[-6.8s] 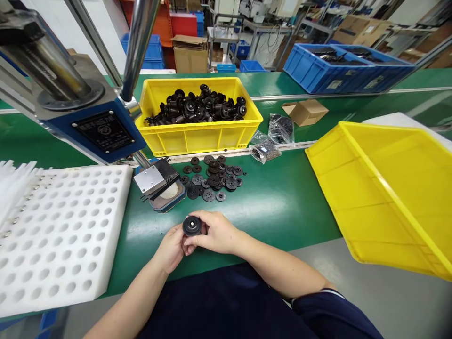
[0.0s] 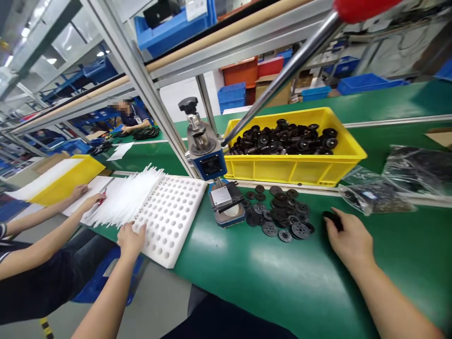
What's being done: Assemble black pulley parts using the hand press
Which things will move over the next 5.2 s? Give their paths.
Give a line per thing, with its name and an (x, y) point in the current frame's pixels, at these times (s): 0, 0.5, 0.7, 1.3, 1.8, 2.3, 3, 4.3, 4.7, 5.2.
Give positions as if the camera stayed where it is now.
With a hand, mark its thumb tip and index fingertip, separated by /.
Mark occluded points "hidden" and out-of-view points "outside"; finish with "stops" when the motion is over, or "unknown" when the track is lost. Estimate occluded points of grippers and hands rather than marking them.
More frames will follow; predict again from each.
dark rotor with white shaft: hidden hidden (121, 231) (176, 229) (259, 270) (253, 263) (252, 264) (237, 246) (237, 247) (237, 250)
large black pulley disc: (332, 220) (326, 226) (324, 228) (315, 235) (267, 261) (262, 256) (256, 255) (239, 239) (239, 242) (239, 245)
small black pulley disc: hidden hidden hidden hidden hidden hidden hidden (273, 248) (259, 250) (260, 254)
left hand: (144, 224)/(135, 222) (127, 227)/(122, 227) (123, 226)/(119, 227) (179, 231)/(177, 229) (266, 278)/(263, 269) (262, 271)/(258, 265) (259, 271)/(256, 264) (242, 245)/(245, 245) (244, 248)/(244, 247) (244, 251)/(245, 247)

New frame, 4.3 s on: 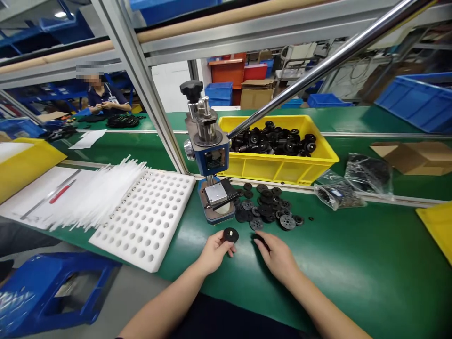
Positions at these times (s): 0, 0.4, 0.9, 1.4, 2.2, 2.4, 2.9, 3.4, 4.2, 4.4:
press lever with red knob: (325, 67) (325, 67) (325, 67) (325, 67) (325, 67) (325, 67) (325, 67) (325, 67) (325, 67) (311, 67)
dark rotor with white shaft: (228, 241) (228, 242) (228, 245) (228, 249) (226, 256) (226, 256) (224, 254) (212, 233) (209, 187) (210, 188)
large black pulley disc: (230, 234) (229, 237) (229, 239) (230, 245) (230, 253) (230, 252) (229, 250) (221, 236) (211, 183) (211, 184)
small black pulley disc: (260, 240) (247, 243) (248, 246) (248, 244) (232, 251) (231, 251) (231, 248) (227, 235) (211, 181) (212, 182)
left hand: (234, 240)/(235, 240) (235, 242)/(234, 241) (235, 246)/(234, 241) (234, 252)/(234, 243) (233, 258)/(234, 248) (233, 257)/(234, 247) (228, 255)/(233, 248) (218, 236)/(213, 226) (221, 190)/(216, 182) (221, 190)/(216, 181)
right hand: (256, 239)/(253, 231) (243, 247)/(245, 236) (240, 252)/(248, 241) (240, 251)/(246, 237) (230, 258)/(235, 244) (230, 258)/(234, 243) (229, 255)/(235, 243) (254, 248)/(251, 238) (430, 120)/(345, 108) unknown

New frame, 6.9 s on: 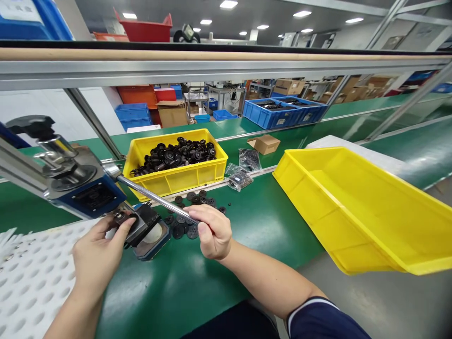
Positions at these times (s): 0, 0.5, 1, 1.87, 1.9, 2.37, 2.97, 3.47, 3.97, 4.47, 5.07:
press lever with red knob: (166, 203) (164, 202) (165, 203) (161, 201) (162, 201) (165, 200) (130, 104) stops
dark rotor with white shaft: (120, 223) (121, 222) (120, 220) (121, 219) (121, 219) (125, 219) (146, 259) (176, 261) (178, 258) (179, 243) hidden
large black pulley disc: (121, 218) (121, 216) (120, 215) (121, 214) (121, 214) (125, 214) (157, 258) (177, 257) (178, 253) (178, 237) hidden
small black pulley disc: (121, 215) (121, 214) (120, 213) (121, 213) (121, 212) (125, 212) (161, 256) (178, 254) (178, 251) (178, 236) hidden
left hand: (130, 218)/(123, 212) (131, 219)/(125, 212) (130, 215)/(125, 213) (131, 214)/(124, 212) (131, 214)/(124, 212) (132, 215)/(124, 212) (156, 253)/(153, 251) (177, 259)/(178, 254) (176, 261)/(181, 254) (181, 262)/(182, 246) (181, 260)/(184, 253)
right hand: (200, 227)/(190, 215) (197, 226)/(188, 215) (194, 222)/(182, 210) (194, 220)/(184, 207) (194, 220)/(184, 207) (195, 221)/(186, 212) (187, 242)/(187, 211) (181, 257)/(178, 250) (181, 257)/(178, 243) (182, 244)/(179, 236) (172, 184)/(173, 175)

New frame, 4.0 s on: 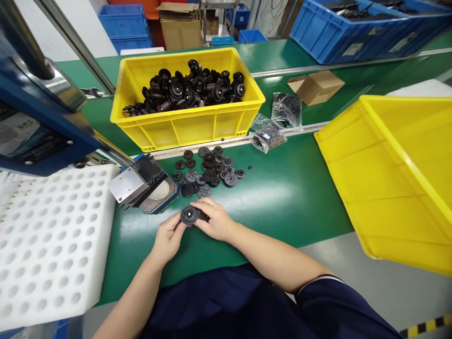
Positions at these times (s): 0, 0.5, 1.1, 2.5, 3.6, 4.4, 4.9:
dark rotor with white shaft: (189, 220) (190, 206) hidden hidden hidden hidden hidden
large black pulley disc: (189, 216) (189, 200) hidden hidden hidden hidden hidden
small black pulley disc: (189, 214) (189, 199) hidden hidden hidden hidden hidden
large black pulley disc: hidden hidden hidden hidden (210, 180) (215, 191) (216, 192)
left hand: (186, 222)/(192, 215) (192, 226)/(193, 208) (193, 225)/(195, 216) (1, 235)/outside outside outside outside
right hand: (192, 221)/(189, 206) (193, 208)/(190, 199) (182, 133)/(182, 119) (209, 182)/(204, 176) (213, 182)/(206, 177) (211, 194)/(210, 185) (212, 193)/(210, 186)

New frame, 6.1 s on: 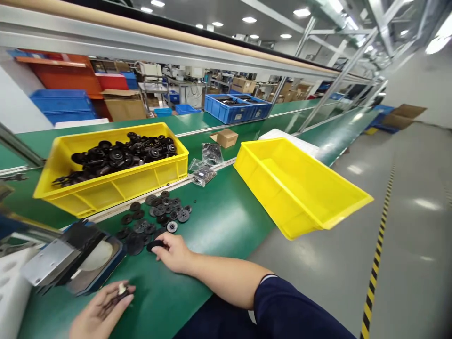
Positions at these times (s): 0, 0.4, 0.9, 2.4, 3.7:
dark rotor with white shaft: (121, 294) (141, 271) (135, 274) (121, 278) (130, 282)
large black pulley disc: (157, 246) (150, 256) (145, 267) (124, 267) (135, 273)
small black pulley disc: hidden hidden hidden (183, 211) (142, 270)
left hand: (131, 296)/(125, 285) (146, 274)/(140, 267) (142, 277)/(139, 269) (130, 271)/(129, 268) (138, 277)/(140, 264)
right hand: (153, 250)/(153, 246) (146, 261)/(143, 253) (141, 275)/(137, 262) (180, 216)/(180, 211) (135, 290)/(137, 264)

